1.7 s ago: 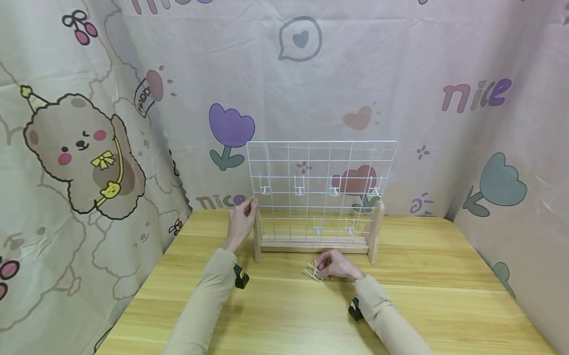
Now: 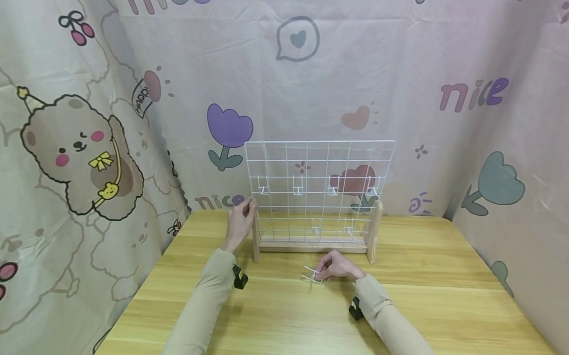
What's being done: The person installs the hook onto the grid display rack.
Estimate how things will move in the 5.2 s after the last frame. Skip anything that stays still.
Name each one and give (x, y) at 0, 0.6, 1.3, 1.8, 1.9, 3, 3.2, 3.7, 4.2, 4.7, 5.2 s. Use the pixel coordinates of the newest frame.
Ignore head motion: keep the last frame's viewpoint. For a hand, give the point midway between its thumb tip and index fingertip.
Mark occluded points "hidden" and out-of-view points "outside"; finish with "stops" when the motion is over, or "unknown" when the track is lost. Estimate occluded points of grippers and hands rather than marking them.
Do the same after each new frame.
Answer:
white wire hook: (312, 275) (309, 273) (288, 247) (283, 227) stops
right hand: (312, 280) (307, 278) (284, 253) (277, 234) (277, 231) (277, 234) (277, 235) (277, 239) (284, 253) (311, 264) (332, 267)

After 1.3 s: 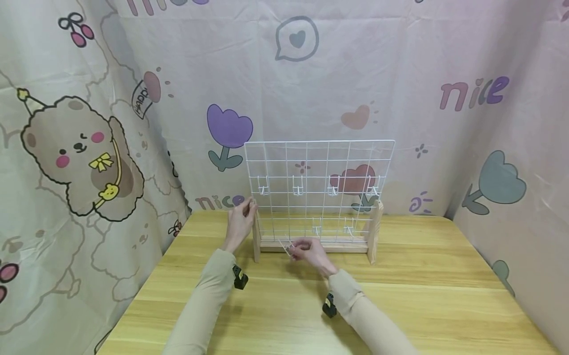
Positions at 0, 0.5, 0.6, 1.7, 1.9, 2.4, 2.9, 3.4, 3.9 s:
white wire hook: (288, 248) (284, 227) stops
right hand: (284, 253) (277, 234) (277, 231) (277, 235) (277, 235) (277, 239) (284, 253) (311, 264) (332, 267)

